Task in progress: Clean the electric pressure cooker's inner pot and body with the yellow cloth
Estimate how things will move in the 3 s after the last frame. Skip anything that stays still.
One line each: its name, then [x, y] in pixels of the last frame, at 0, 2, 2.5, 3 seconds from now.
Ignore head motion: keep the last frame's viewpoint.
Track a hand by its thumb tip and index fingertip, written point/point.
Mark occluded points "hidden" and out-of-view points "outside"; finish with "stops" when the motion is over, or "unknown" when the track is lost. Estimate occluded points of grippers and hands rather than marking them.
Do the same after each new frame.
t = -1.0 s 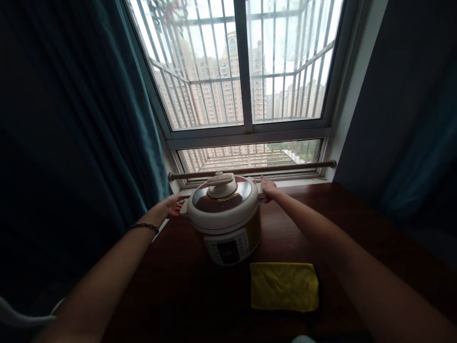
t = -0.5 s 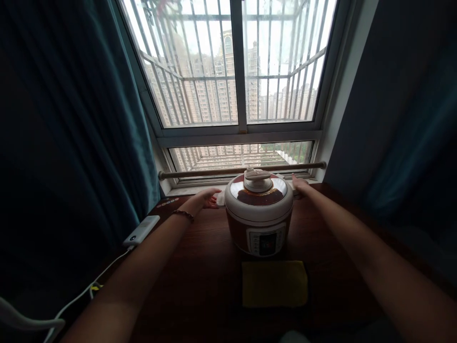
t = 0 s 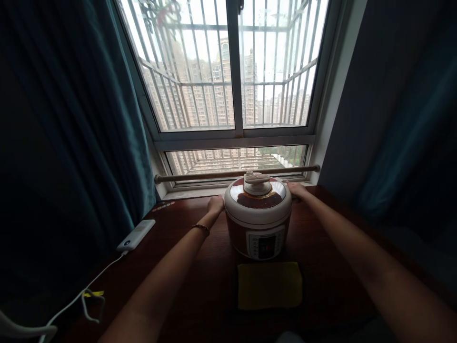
left hand: [225, 197]/[223, 200] [222, 193]/[222, 201] [255, 170]/[250, 170] [272, 182]/[267, 178]
right hand: [285, 180]/[288, 187] [288, 189]/[290, 187] [292, 193]/[293, 190] unknown

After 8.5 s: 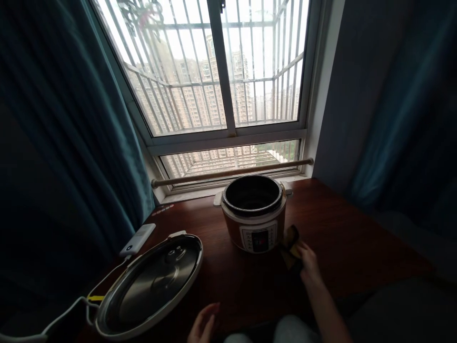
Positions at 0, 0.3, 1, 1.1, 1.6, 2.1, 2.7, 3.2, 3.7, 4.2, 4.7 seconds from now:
electric pressure cooker body: [255, 227] [255, 227] [256, 229] [256, 229] [256, 225] [257, 220] [257, 215] stops
dark inner pot: [253, 194] [253, 194] [252, 197] [252, 197] [252, 193] [252, 189] [252, 190] [252, 184] [261, 168] [278, 283] [270, 289]
yellow cloth: [291, 248] [298, 186] [293, 197] [292, 197] [291, 195] [290, 191] [275, 180] [279, 174] [303, 152] [325, 241] [304, 253]
right hand: [295, 243]/[290, 239] [298, 189]/[296, 184] [283, 184]/[283, 186] [285, 183]/[285, 186] [288, 179]/[286, 182] [290, 172]/[288, 176] [273, 183]/[273, 180] [273, 170]/[274, 169] [292, 143]/[293, 139] [314, 239]/[313, 226] [295, 248]/[298, 243]

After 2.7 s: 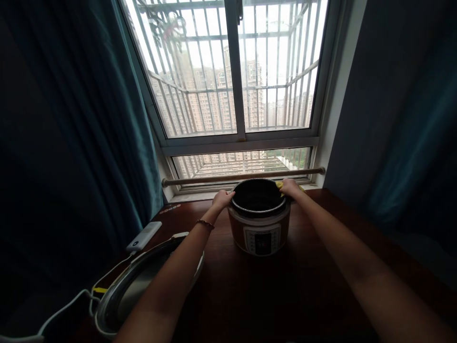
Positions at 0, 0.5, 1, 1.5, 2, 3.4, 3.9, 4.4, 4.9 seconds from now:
dark inner pot: [258, 197] [258, 191] [267, 176] [278, 306] [269, 310] [271, 288] [274, 282] [272, 270] [271, 284]
yellow cloth: [282, 188] [287, 182] [313, 161] [334, 263] [309, 273] [302, 254] [304, 249] [300, 241] [301, 252]
left hand: [235, 192]/[230, 200] [231, 184]/[227, 191] [219, 159]/[218, 169] [212, 283]/[205, 300] [221, 295]/[215, 311] [232, 279]/[227, 291] [236, 274]/[231, 286] [236, 263]/[233, 274] [234, 273]/[230, 286]
right hand: [280, 191]/[280, 188] [280, 178]/[282, 177] [301, 151]/[303, 147] [322, 260]/[321, 244] [300, 265]/[303, 260] [294, 251]/[296, 247] [296, 246]/[297, 243] [293, 239]/[294, 235] [293, 248]/[296, 245]

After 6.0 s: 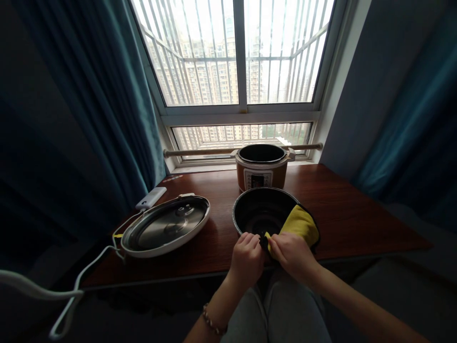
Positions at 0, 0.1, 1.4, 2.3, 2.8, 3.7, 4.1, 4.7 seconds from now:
yellow cloth: [298, 227] [299, 223] [275, 197] [281, 253] [248, 243] [239, 217] [242, 203] [263, 192]
left hand: [265, 249]/[266, 253] [265, 250]/[266, 255] [266, 247]/[266, 256] [262, 245]/[269, 237] [288, 271]/[273, 245] [241, 219]/[235, 208] [243, 209]/[242, 202] [260, 196]/[255, 191]
right hand: [270, 239]/[275, 250] [277, 240]/[283, 251] [273, 196]/[267, 196] [281, 239]/[280, 250] [269, 217]/[263, 214] [303, 222]/[298, 204] stops

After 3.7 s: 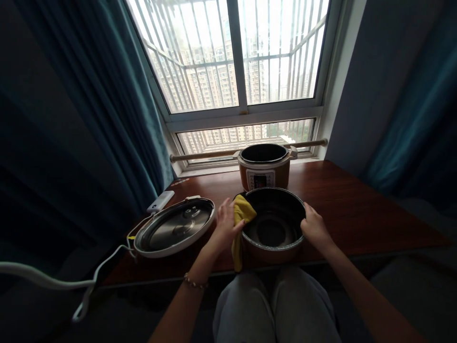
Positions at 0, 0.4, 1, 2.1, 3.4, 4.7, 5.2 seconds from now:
yellow cloth: [242, 217] [246, 203] [266, 191] [260, 255] [258, 254] [264, 192] [267, 211]
left hand: [243, 219]/[238, 208] [246, 209]/[245, 202] [263, 195]/[258, 190] [271, 234]/[256, 242] [247, 197]/[252, 198] stops
right hand: [307, 220]/[301, 202] [306, 220]/[302, 202] [307, 220]/[303, 202] [306, 220]/[304, 202] [244, 229]/[249, 239] [272, 202]/[263, 203] unknown

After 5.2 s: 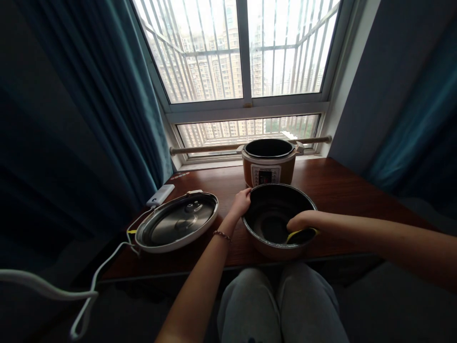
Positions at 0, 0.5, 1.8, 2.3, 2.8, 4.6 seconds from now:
yellow cloth: [273, 207] [278, 233] hidden [267, 203] [272, 236] [264, 225]

